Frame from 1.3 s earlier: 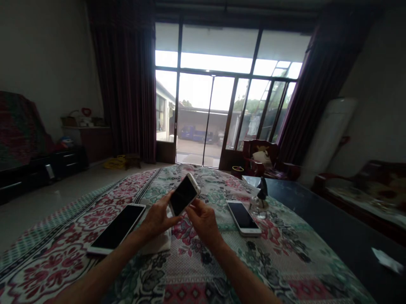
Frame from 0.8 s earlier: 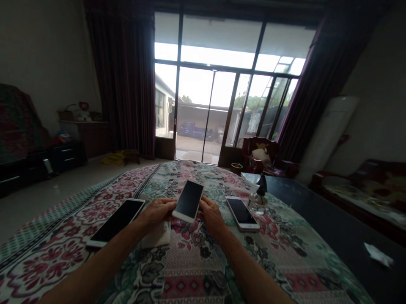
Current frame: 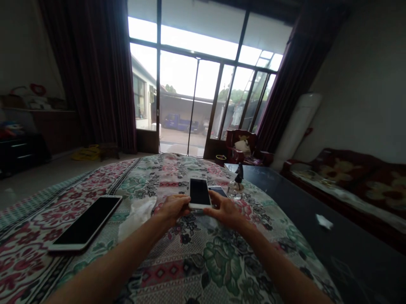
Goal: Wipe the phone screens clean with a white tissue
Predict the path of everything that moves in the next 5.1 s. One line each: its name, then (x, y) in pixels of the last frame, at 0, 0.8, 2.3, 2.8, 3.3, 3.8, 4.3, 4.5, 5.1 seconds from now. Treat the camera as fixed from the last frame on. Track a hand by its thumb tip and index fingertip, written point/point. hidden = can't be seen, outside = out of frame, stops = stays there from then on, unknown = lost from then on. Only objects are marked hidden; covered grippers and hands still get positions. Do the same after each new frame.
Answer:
white smartphone: (200, 193) (220, 194) stops
white smartphone: (89, 221) (89, 221) (89, 221) (90, 216) (99, 213) (129, 216) (161, 218) (168, 214) (169, 214)
white tissue: (136, 218) (136, 218) (136, 218) (136, 218) (136, 218) (136, 218) (180, 213) (182, 211) (186, 206)
left hand: (192, 199)/(193, 200) (215, 201)/(218, 205) (186, 193)/(188, 187) unknown
right hand: (203, 211)/(201, 194) (229, 207)/(223, 200) (210, 204)/(204, 196) (117, 219)/(107, 211) (109, 234)/(104, 213) (148, 222)/(139, 219) (186, 216)/(187, 202) (182, 218)/(185, 204) (196, 214)/(186, 200)

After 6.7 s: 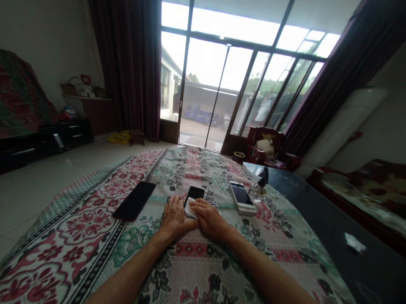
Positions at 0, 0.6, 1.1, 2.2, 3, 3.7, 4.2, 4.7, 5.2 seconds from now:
white tissue: (190, 206) (195, 189) (205, 206) (202, 190) (216, 189) (201, 206) (195, 193) (183, 209) (191, 200)
left hand: (196, 221)/(184, 201) (193, 221)/(187, 201) (192, 220)/(186, 202) (192, 218)/(187, 197) (188, 212)/(183, 197) (189, 212)/(183, 198) (192, 215)/(184, 199) (185, 214)/(187, 204) (181, 207)/(186, 205)
right hand: (197, 215)/(186, 212) (197, 193)/(189, 192) (196, 213)/(187, 209) (195, 197)/(188, 195) (196, 194)/(192, 193) (189, 206)/(185, 205) (197, 189)/(192, 188) (191, 206)/(182, 206) (201, 197)/(193, 198)

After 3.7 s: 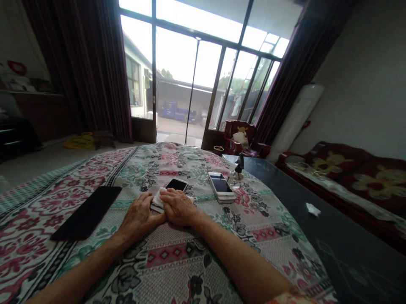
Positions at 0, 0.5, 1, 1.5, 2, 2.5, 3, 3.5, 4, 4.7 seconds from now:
white tissue: (159, 199) (169, 183) (157, 202) (170, 189) (165, 199) (174, 186) (183, 189) (169, 189) (172, 191) (161, 201)
left hand: (165, 212)/(158, 198) (168, 214)/(159, 199) (160, 215)/(162, 203) (155, 208)/(161, 205) (152, 208)/(160, 208) (152, 206)/(161, 205) (153, 203)/(157, 202) (161, 211)/(158, 198) stops
right hand: (164, 205)/(159, 205) (173, 185)/(168, 185) (166, 205)/(155, 206) (178, 192)/(169, 195) (171, 206)/(167, 211) (179, 189)/(175, 192) (186, 189)/(184, 188) (172, 190)/(169, 194) (179, 193)/(172, 195) (169, 205)/(159, 207)

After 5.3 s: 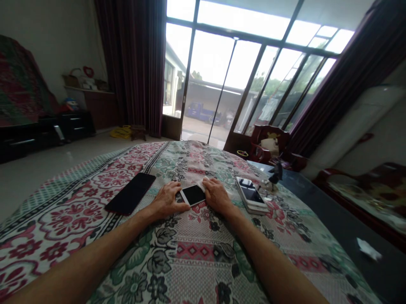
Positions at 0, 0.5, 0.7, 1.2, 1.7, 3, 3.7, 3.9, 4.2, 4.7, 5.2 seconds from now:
white tissue: (202, 185) (184, 191) (184, 193) (190, 201) (187, 193) (211, 188) (207, 187) (206, 185) (188, 191) (213, 182) (193, 190)
right hand: (207, 189)/(201, 189) (190, 196)/(183, 195) (191, 197)/(181, 196) (200, 203)/(190, 205) (195, 199)/(184, 198) (216, 191)/(211, 191) (211, 193)/(206, 191) (211, 191)/(206, 189) (189, 204)/(186, 196) (212, 189)/(208, 187) (196, 197)/(193, 194)

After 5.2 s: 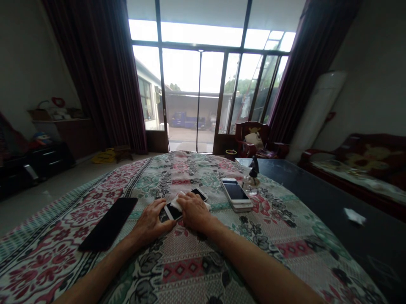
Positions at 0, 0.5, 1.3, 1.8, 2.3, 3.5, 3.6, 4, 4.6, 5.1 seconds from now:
white tissue: (177, 203) (176, 206) (175, 208) (186, 203) (199, 200) (174, 203) (182, 197) (183, 202) (188, 202) (178, 211)
right hand: (180, 210)/(177, 207) (180, 218)/(177, 211) (177, 214)/(178, 215) (188, 204)/(189, 212) (202, 200)/(201, 206) (178, 208)/(172, 207) (186, 201)/(181, 201) (188, 205)/(184, 209) (193, 206)/(187, 211) (185, 214)/(180, 220)

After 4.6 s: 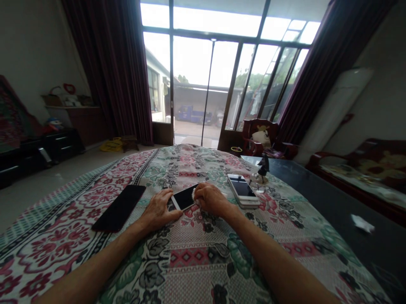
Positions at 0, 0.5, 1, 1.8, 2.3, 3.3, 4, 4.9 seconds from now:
white tissue: (195, 194) (185, 202) (188, 198) (201, 189) (182, 199) (193, 188) (183, 194) (191, 193)
right hand: (200, 199)/(193, 203) (192, 205)/(187, 211) (196, 201)/(188, 205) (205, 191)/(199, 192) (185, 206)/(180, 204) (197, 192)/(193, 193) (188, 198)/(182, 197) (194, 197)/(190, 195)

